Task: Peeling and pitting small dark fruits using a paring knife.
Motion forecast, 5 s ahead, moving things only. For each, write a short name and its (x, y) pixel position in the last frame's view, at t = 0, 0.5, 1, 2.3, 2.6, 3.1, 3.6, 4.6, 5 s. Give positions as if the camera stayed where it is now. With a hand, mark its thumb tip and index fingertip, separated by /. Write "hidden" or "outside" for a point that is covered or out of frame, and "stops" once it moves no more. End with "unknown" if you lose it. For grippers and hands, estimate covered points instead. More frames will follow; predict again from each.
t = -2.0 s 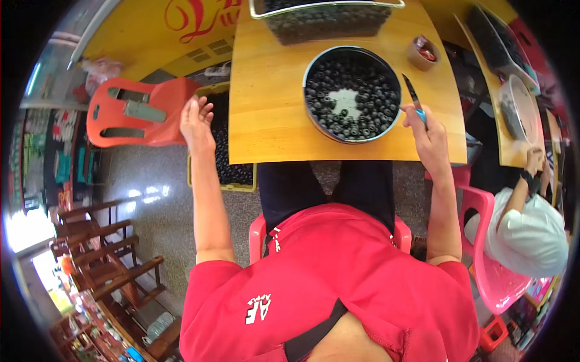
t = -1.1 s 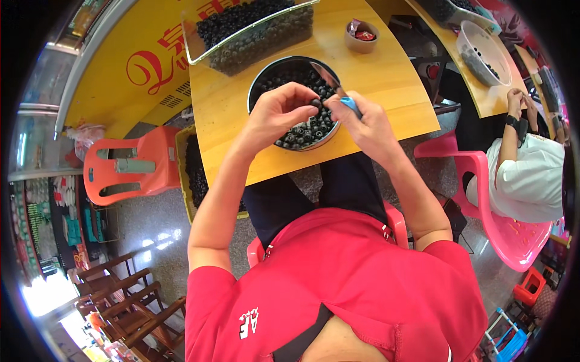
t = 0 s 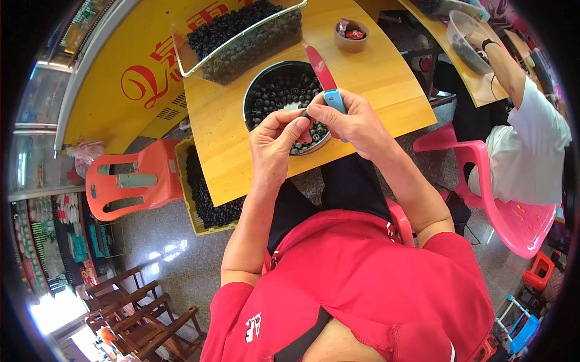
paring knife with blue handle: (330, 89) (331, 91) (320, 101) (341, 90) (333, 91) (336, 84) (337, 85) (320, 115) (319, 116)
left hand: (303, 121)/(304, 114) (309, 125)/(309, 116) (298, 118)/(296, 110) (287, 121)/(287, 114) (316, 115)/(307, 106) (311, 116)/(310, 108) (310, 118)/(312, 110) (308, 119)/(308, 115) (307, 119)/(307, 114)
right hand: (315, 105)/(312, 111) (314, 109)/(311, 112) (321, 115)/(322, 108) (341, 100)/(344, 98) (324, 105)/(323, 108) (319, 98)/(320, 105) (319, 101)/(319, 105) (331, 120)/(334, 111) (330, 120)/(332, 111)

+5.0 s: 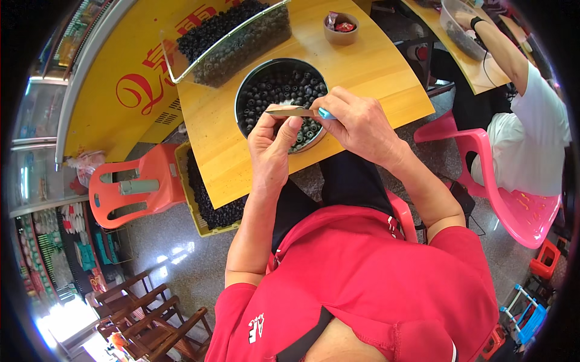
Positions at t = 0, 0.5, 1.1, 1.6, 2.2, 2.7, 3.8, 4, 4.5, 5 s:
paring knife with blue handle: (310, 113) (303, 93) (306, 96) (298, 114) (303, 101) (306, 99) (300, 102) (304, 102) (297, 106) (301, 107)
small dark round fruit: (296, 113) (281, 116) (288, 115) (284, 116) (279, 120) (289, 121) (286, 128) (287, 123) (270, 131) (278, 129)
left hand: (297, 117)/(297, 112) (279, 123)/(280, 116) (288, 123)/(288, 115) (281, 119)/(284, 111) (278, 128)/(280, 118) (290, 128)/(288, 117) (283, 133)/(284, 124) (287, 130)/(285, 118) (272, 140)/(266, 130) (269, 136)/(277, 127)
right hand: (322, 116)/(322, 107) (304, 109)/(308, 105) (300, 113)/(302, 111) (309, 118)/(306, 107) (301, 113)/(305, 110) (297, 111)/(297, 126) (304, 112)/(304, 106) (295, 116)/(295, 123) (286, 121)/(288, 131) (288, 126)/(278, 115)

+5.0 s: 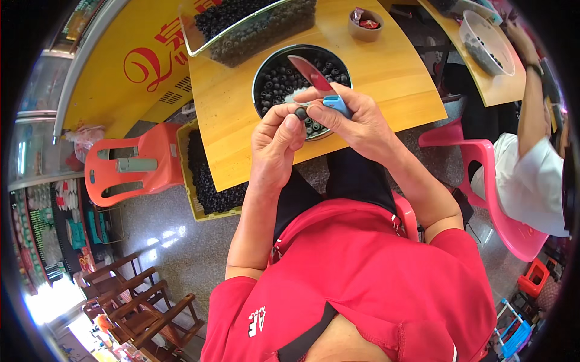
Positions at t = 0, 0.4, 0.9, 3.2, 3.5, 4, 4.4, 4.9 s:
paring knife with blue handle: (329, 93) (326, 94) (335, 83) (330, 87) (367, 80) (379, 87) (377, 90) (378, 98)
small dark round fruit: (301, 113) (305, 115) (309, 105) (292, 110) (201, 131) hidden hidden hidden
left hand: (291, 119)/(299, 111) (291, 111)/(308, 115) (307, 112)/(306, 106) (288, 119)/(287, 109) (191, 134)/(206, 129) (168, 162)/(176, 162) (268, 104)/(274, 95) (314, 102)/(311, 92)
right hand: (314, 111)/(303, 98) (314, 119)/(306, 107) (317, 100)/(316, 106) (321, 101)/(318, 106) (353, 93)/(348, 97) (371, 92)/(363, 94) (376, 95)/(361, 93) (375, 103)/(361, 104)

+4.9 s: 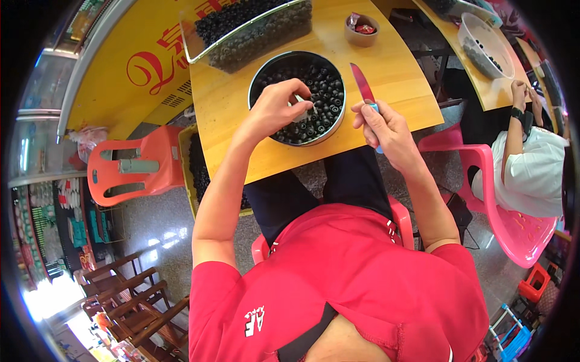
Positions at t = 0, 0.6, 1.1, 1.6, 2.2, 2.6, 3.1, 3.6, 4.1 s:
paring knife with blue handle: (370, 102) (339, 93) (338, 94) (336, 94) (313, 112) (318, 99) (324, 96) (357, 87) (357, 88)
small dark round fruit: hidden (310, 110) (311, 111) (307, 111) (304, 112) (305, 130) (302, 122) (262, 101) hidden
left hand: (308, 107)/(305, 98) (314, 119)/(310, 101) (315, 121)/(307, 98) (305, 118)/(305, 111) (302, 116)/(302, 108) (302, 131)/(303, 120) (303, 127)/(300, 117) (260, 79)/(270, 80) (305, 107)/(301, 96)
right hand: (367, 108)/(354, 109) (323, 105)/(320, 105) (322, 106)/(319, 108) (324, 106)/(320, 107) (323, 117)/(323, 108) (326, 108)/(326, 100) (310, 113)/(311, 115) (345, 92)/(337, 100) (345, 93)/(338, 101)

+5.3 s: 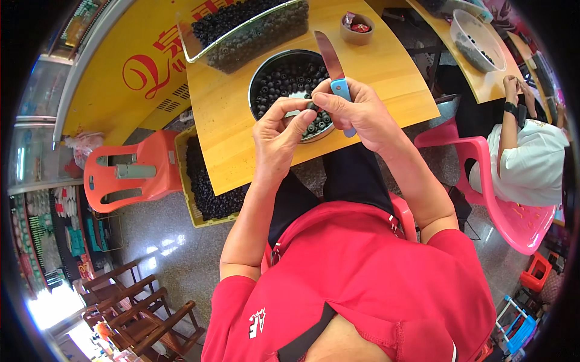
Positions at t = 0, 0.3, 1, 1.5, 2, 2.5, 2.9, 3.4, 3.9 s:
paring knife with blue handle: (338, 80) (331, 86) (317, 106) (318, 95) (329, 90) (372, 83) (374, 86) (373, 94) (361, 92)
small dark round fruit: (312, 106) (304, 103) (302, 105) (306, 128) (303, 114) hidden hidden hidden hidden
left hand: (311, 113)/(311, 103) (299, 109)/(301, 102) (300, 109)/(301, 103) (302, 130)/(302, 119) (299, 122)/(299, 111) (171, 148)/(176, 145) (167, 158)/(170, 157) (302, 98)/(306, 90) (310, 103)/(311, 91)
right hand: (322, 96)/(319, 100) (320, 100)/(322, 99) (324, 109)/(325, 102) (327, 100)/(329, 94) (314, 103)/(310, 111) (358, 90)/(353, 96) (364, 91)/(359, 97) (362, 100)/(357, 106) (351, 100)/(344, 109)

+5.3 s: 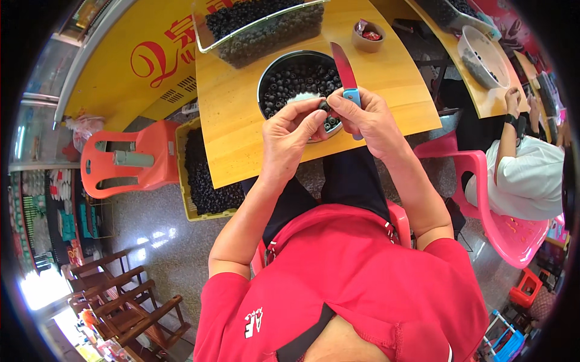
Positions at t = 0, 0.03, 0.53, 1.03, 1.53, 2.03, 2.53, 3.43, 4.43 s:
paring knife with blue handle: (350, 89) (349, 89) (330, 106) (327, 109) (326, 108) (330, 96) (341, 91) (364, 90) (365, 95)
small dark round fruit: (324, 107) (324, 107) (317, 107) (317, 110) (316, 110) (306, 116) (315, 114) hidden hidden
left hand: (321, 114)/(323, 102) (322, 115)/(323, 102) (311, 113)/(312, 102) (312, 111)/(312, 107) (312, 112)/(312, 108) (301, 125)/(306, 116) (311, 124)/(312, 110) (194, 126)/(187, 117) (314, 123)/(312, 111)
right hand: (336, 97)/(332, 103) (336, 97)/(332, 103) (336, 112)/(338, 107) (336, 111)/(335, 105) (335, 112)/(333, 103) (333, 107)/(333, 99) (325, 105)/(322, 110) (354, 96)/(351, 105) (354, 102)/(350, 109)

